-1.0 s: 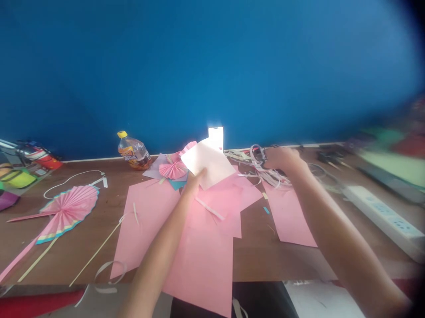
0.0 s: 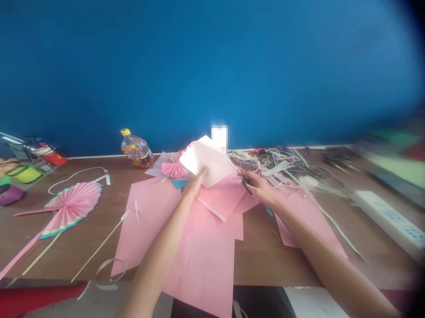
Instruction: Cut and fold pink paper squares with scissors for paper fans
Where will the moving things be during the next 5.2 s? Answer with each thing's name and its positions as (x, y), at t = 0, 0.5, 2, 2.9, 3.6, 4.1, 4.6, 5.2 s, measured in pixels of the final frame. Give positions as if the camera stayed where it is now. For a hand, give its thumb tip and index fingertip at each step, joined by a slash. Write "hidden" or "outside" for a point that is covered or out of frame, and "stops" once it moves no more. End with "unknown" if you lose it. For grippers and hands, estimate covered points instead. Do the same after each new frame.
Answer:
white paper sheet: (208, 161) (209, 162) (236, 176) (249, 155) (222, 163) (203, 161) (207, 162) (207, 162)
black-handled scissors: (245, 181) (245, 182) hidden (280, 167) (259, 174) (242, 183) stops
left hand: (206, 168)/(201, 161) (208, 169)/(202, 161) (227, 180)/(229, 173) (241, 161)/(239, 155) (216, 167)/(213, 162) (200, 167)/(196, 161) (203, 168)/(200, 163) (203, 169)/(200, 163)
right hand: (242, 183)/(239, 178) (241, 184)/(236, 178) (239, 190)/(236, 185) (279, 168)/(280, 163) (255, 173)/(255, 166) (239, 185)/(238, 181) (238, 186)/(236, 183) (238, 187)/(234, 184)

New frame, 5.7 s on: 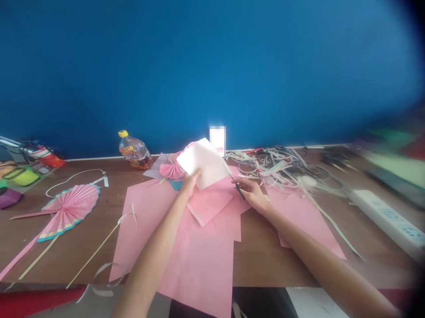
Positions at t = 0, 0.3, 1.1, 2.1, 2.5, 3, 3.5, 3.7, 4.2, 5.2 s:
white paper sheet: (205, 163) (204, 162) (205, 164) (212, 169) (211, 169) (212, 170) (216, 174) (216, 174) (217, 174) (217, 180)
left hand: (201, 169)/(198, 164) (201, 169)/(198, 164) (202, 170)/(200, 165) (207, 173)/(205, 165) (206, 174)/(204, 165) (205, 172)/(205, 168) (210, 176)/(209, 170) (211, 177)/(210, 170) (211, 177)/(209, 168) (212, 178)/(212, 173)

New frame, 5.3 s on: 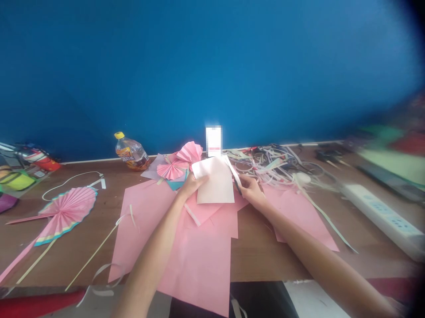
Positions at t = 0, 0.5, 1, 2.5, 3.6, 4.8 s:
white paper sheet: (214, 179) (215, 180) (217, 182) (217, 192) (216, 192) (163, 194)
left hand: (209, 178)/(209, 173) (209, 178)/(209, 173) (200, 167)/(197, 156) (223, 169)/(220, 171) (223, 169)/(220, 171) (175, 174)/(175, 173)

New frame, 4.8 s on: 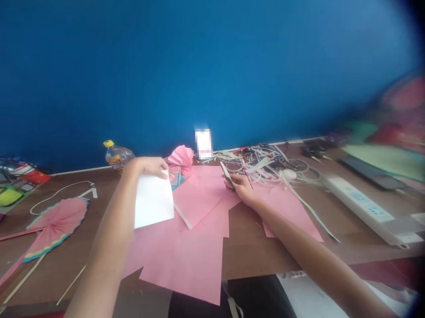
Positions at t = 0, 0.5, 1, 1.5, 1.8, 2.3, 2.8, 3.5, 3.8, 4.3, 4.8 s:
white paper sheet: (153, 200) (138, 214) stops
black-handled scissors: (229, 181) (225, 186) (221, 190) (224, 187) (225, 183) (230, 181) (231, 184) (232, 188) stops
narrow white paper strip: (225, 171) (220, 174) (215, 179) (201, 169) (188, 166) (190, 164) (193, 170) (202, 179) (203, 186) (201, 184) (196, 179)
left hand: (166, 179)/(166, 177) (184, 157)/(183, 160) (216, 171)/(216, 169) (190, 159)/(190, 159) (181, 159)/(180, 159) (186, 158)/(186, 159) (190, 161)/(191, 162) (193, 175)/(196, 169) (192, 184)/(194, 178) (193, 180)/(192, 179) (188, 180)/(183, 179)
right hand: (226, 181)/(222, 178) (221, 188)/(218, 183) (219, 193)/(220, 195) (221, 191)/(220, 183) (227, 185)/(230, 177) (236, 184)/(234, 186) (224, 176)/(221, 178) (213, 181)/(216, 185) (216, 191)/(218, 194) (213, 190)/(212, 186) (211, 182)/(213, 165)

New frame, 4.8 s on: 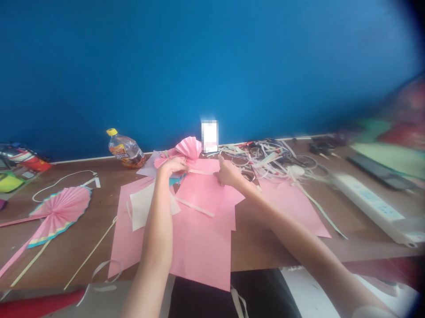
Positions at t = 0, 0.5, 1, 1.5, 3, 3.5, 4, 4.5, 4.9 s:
pink paper square with white edge strip: (201, 192) (207, 191) (206, 190) (211, 189) stops
left hand: (193, 172)/(188, 171) (195, 179)/(196, 172) (194, 179)/(196, 169) (196, 178)/(197, 173) (191, 175)/(189, 173) (190, 175)/(187, 175) (192, 171)/(190, 170) (191, 171)/(189, 170) (190, 175)/(188, 175)
right hand: (217, 175)/(219, 158) (223, 172)/(222, 167) (226, 172)/(225, 175) (228, 170)/(225, 171) (227, 173)/(224, 175) (224, 163)/(225, 168) (223, 168)/(221, 165) (225, 164)/(225, 166) (226, 167)/(224, 167)

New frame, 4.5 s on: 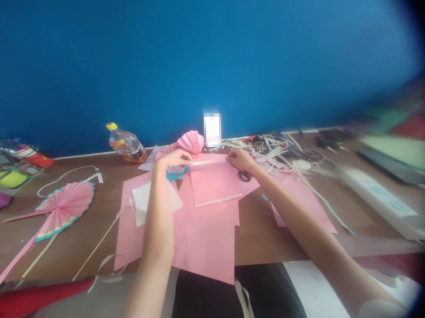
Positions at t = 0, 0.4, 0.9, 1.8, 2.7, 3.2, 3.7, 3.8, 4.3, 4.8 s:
left hand: (194, 166)/(191, 165) (192, 170)/(191, 170) (193, 172)/(191, 172) (194, 172)/(192, 171) (194, 173)/(192, 171) (194, 171)/(190, 169) (192, 171)/(188, 169) (193, 169)/(189, 168) (199, 169)/(191, 167) (199, 175)/(192, 167)

